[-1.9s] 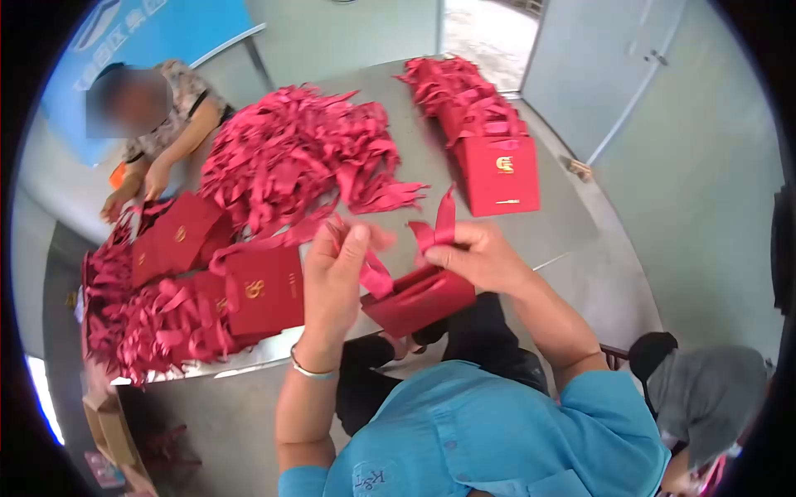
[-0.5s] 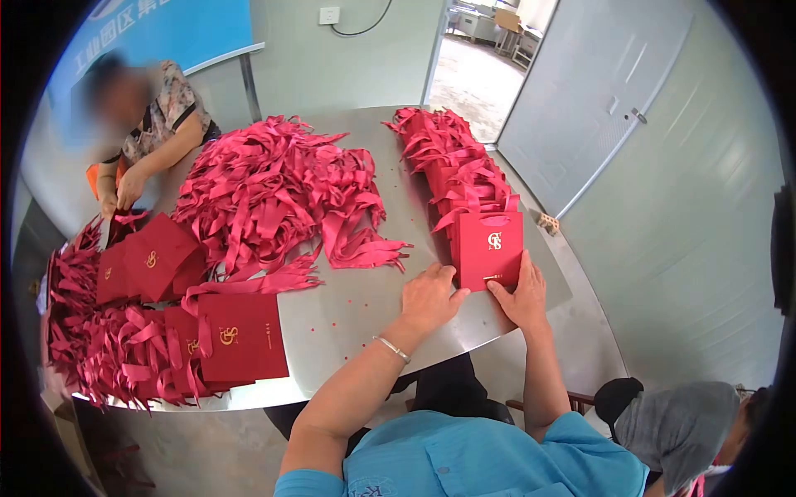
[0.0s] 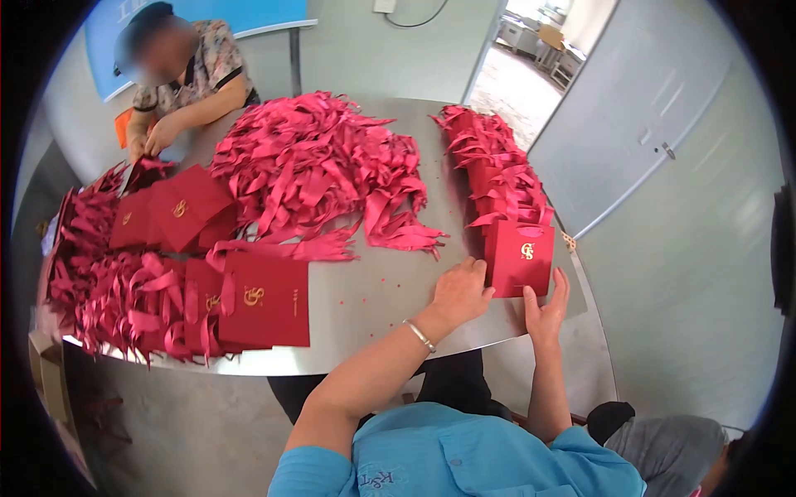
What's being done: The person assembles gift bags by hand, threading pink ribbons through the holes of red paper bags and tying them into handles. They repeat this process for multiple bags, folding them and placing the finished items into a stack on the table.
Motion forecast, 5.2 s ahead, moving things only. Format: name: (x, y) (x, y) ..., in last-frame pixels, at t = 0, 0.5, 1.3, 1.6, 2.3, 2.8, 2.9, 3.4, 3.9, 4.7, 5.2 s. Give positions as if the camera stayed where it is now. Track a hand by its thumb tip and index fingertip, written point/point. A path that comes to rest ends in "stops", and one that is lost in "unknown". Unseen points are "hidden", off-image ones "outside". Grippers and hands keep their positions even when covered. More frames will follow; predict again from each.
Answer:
red paper bag with gold logo: (190, 205) (190, 205) (190, 205) (186, 207) (259, 153) (407, 209) (402, 221) (380, 239) (385, 235) (380, 242) (392, 292)
left hand: (488, 290)/(481, 267) (454, 248)/(446, 239) (386, 223)/(392, 231) (404, 228)/(404, 239) (380, 215)/(390, 221) (395, 236)/(391, 228) (373, 216)/(378, 214) (354, 212)/(370, 193) (338, 215)/(339, 212) (353, 228)/(359, 219) (373, 259)/(370, 258)
right hand: (528, 289)/(558, 268) (458, 285)/(459, 270) (217, 235)/(213, 209) (190, 220)/(209, 187) (267, 165)/(269, 171) (409, 239)/(410, 210) (408, 244)/(412, 219) (403, 263)/(408, 235) (413, 256)/(430, 229) (402, 264)/(432, 233) (408, 238)/(415, 220)

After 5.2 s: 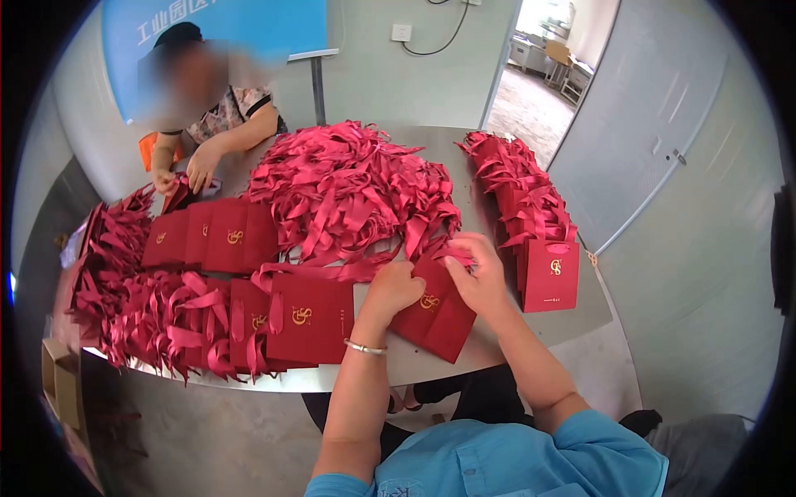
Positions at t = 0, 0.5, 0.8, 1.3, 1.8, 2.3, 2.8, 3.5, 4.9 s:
red paper bag with gold logo: (435, 308) (436, 311) (439, 309) (441, 307) (441, 319) (437, 319) (442, 318) (451, 316) (474, 415)
pink satin ribbon: hidden hidden (371, 213) (407, 238) (431, 267) (445, 281) (463, 299) (475, 318) hidden
left hand: (416, 279)/(411, 278) (425, 269)/(420, 265) (426, 274)/(415, 275) (429, 276)/(419, 274) (436, 269)/(434, 271) (432, 267)/(421, 277) (432, 268)/(420, 272) (438, 266)/(435, 267) (455, 392)/(464, 383)
right hand: (451, 257)/(456, 240) (360, 221)/(357, 215) (362, 211)/(373, 211) (430, 229)/(427, 238) (450, 287)/(449, 286) (463, 301)/(456, 295) (490, 326)/(485, 322) (438, 261)/(442, 252) (483, 369)/(482, 363)

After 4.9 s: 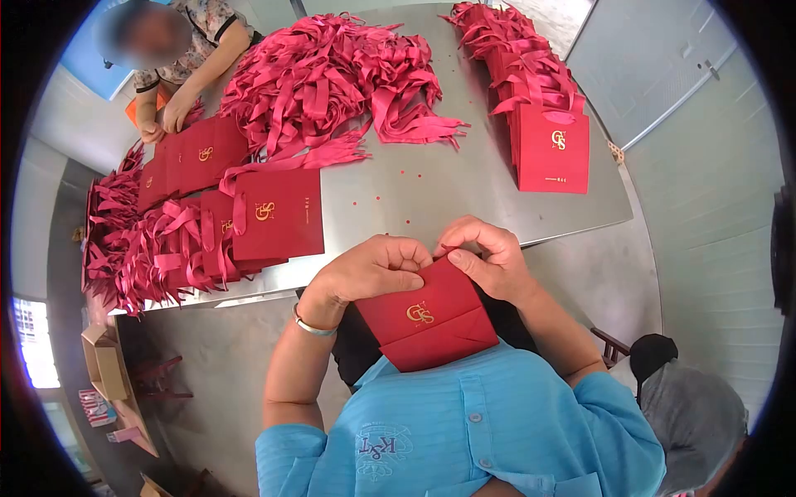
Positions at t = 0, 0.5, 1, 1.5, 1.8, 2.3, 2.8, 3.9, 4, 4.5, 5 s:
red paper bag with gold logo: (425, 316) (426, 317) (436, 314) (443, 312) (444, 312) (444, 312) (442, 313) (431, 310) stops
left hand: (417, 285)/(429, 273) (409, 302)/(417, 287) (426, 291)/(439, 278) (429, 295)/(443, 280) (422, 296)/(435, 279) (426, 295)/(438, 272) (425, 294)/(436, 281) (417, 281)/(423, 275) (417, 279)/(423, 273) (423, 279)/(428, 270) (421, 277)/(431, 267)
right hand: (451, 256)/(448, 249) (445, 260)/(443, 252) (449, 259)/(448, 254) (449, 259)/(450, 254) (452, 258)/(452, 251) (455, 254)/(453, 249) (447, 255)/(445, 251) (451, 276)/(453, 278) (452, 275)/(455, 278) (440, 280)/(451, 278) (437, 273)/(440, 258)

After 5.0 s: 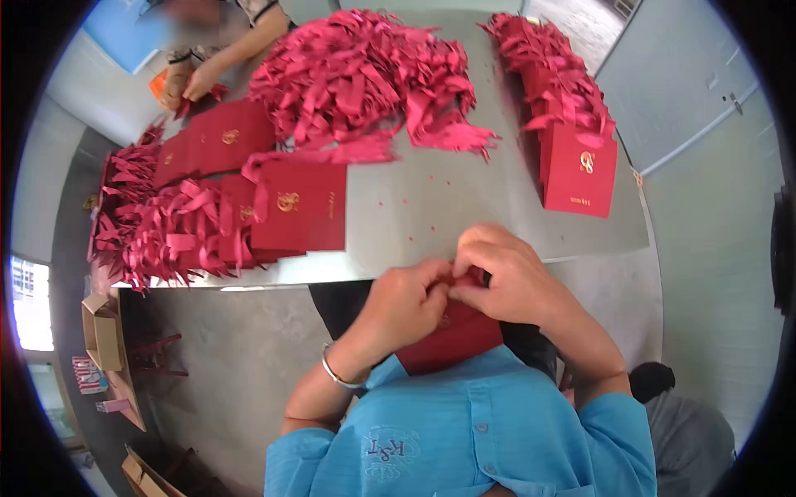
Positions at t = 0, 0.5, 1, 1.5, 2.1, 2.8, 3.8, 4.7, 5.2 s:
pink satin ribbon: (473, 281) (473, 283) (480, 298) (466, 282) (472, 279) (466, 279) (468, 279) (489, 267) (435, 246)
left hand: (445, 285)/(455, 277) (459, 294)/(450, 280) (453, 296)/(451, 283) (445, 284)/(441, 275) (451, 283)/(448, 272) (450, 281)/(447, 272) (440, 274)/(435, 268) (439, 272)/(433, 268) (411, 266)/(424, 262)
right hand: (461, 284)/(466, 270) (455, 275)/(437, 271) (449, 269)/(439, 256) (455, 209)/(454, 200) (468, 234)/(474, 239) (430, 231)/(445, 233) (490, 294)/(483, 264) (515, 277)/(513, 263) (444, 252)/(440, 243)

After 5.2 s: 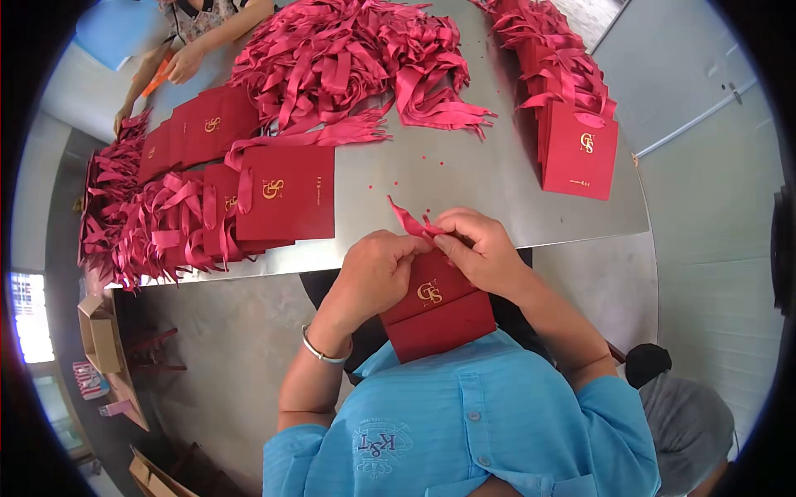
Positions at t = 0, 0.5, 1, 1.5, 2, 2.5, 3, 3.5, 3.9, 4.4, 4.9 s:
pink satin ribbon: (429, 231) (431, 240) (433, 241) (421, 247) (432, 248) (428, 257) (424, 248) (421, 242) (424, 244) (422, 290) (441, 295)
left hand: (404, 253)/(418, 248) (388, 279)/(406, 260) (394, 293)/(407, 278) (395, 294)/(401, 282) (404, 276)/(399, 275) (399, 284)/(398, 274) (393, 281)/(398, 274) (391, 281)/(397, 272) (394, 281)/(400, 271) (396, 281)/(403, 271) (389, 284)/(380, 272)
right hand: (439, 238)/(435, 228) (441, 253)/(438, 244) (441, 256)/(439, 247) (428, 258)/(426, 248) (427, 266)/(421, 249) (419, 274)/(422, 264) (418, 274)/(422, 276) (419, 272)/(421, 278) (413, 279)/(418, 285) (405, 263)/(399, 254) (401, 273)/(378, 268)

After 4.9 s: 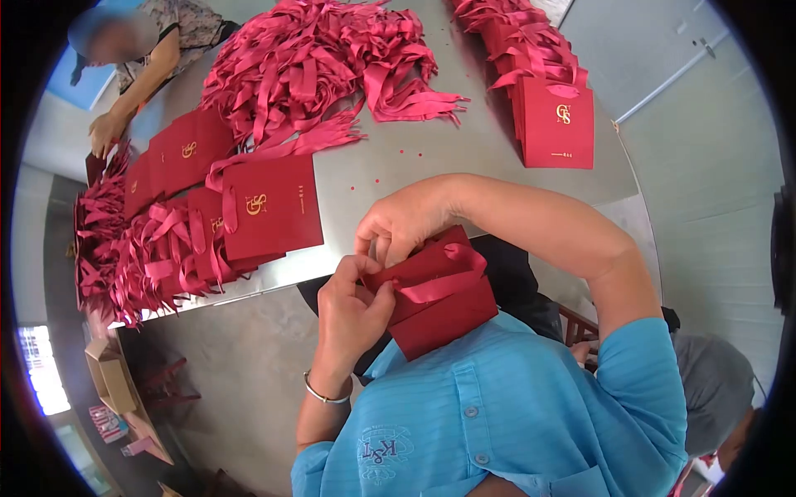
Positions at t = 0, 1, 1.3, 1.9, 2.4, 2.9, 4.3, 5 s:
pink satin ribbon: (437, 286) (418, 267) (419, 263) (421, 263) (414, 258) (414, 253) (420, 250) (422, 251)
left hand: (383, 282)/(372, 271) (387, 282)/(377, 271) (389, 278)/(382, 268) (394, 280)/(392, 269) (388, 274)/(384, 256) (393, 272)/(385, 252) (396, 270)/(395, 248) (414, 293)/(407, 273)
right hand: (394, 270)/(370, 268) (363, 186)/(358, 176) (422, 199)/(434, 198) (424, 223)/(435, 219) (419, 216)/(431, 208) (427, 224)/(422, 201) (404, 205)/(395, 185) (406, 202)/(393, 184)

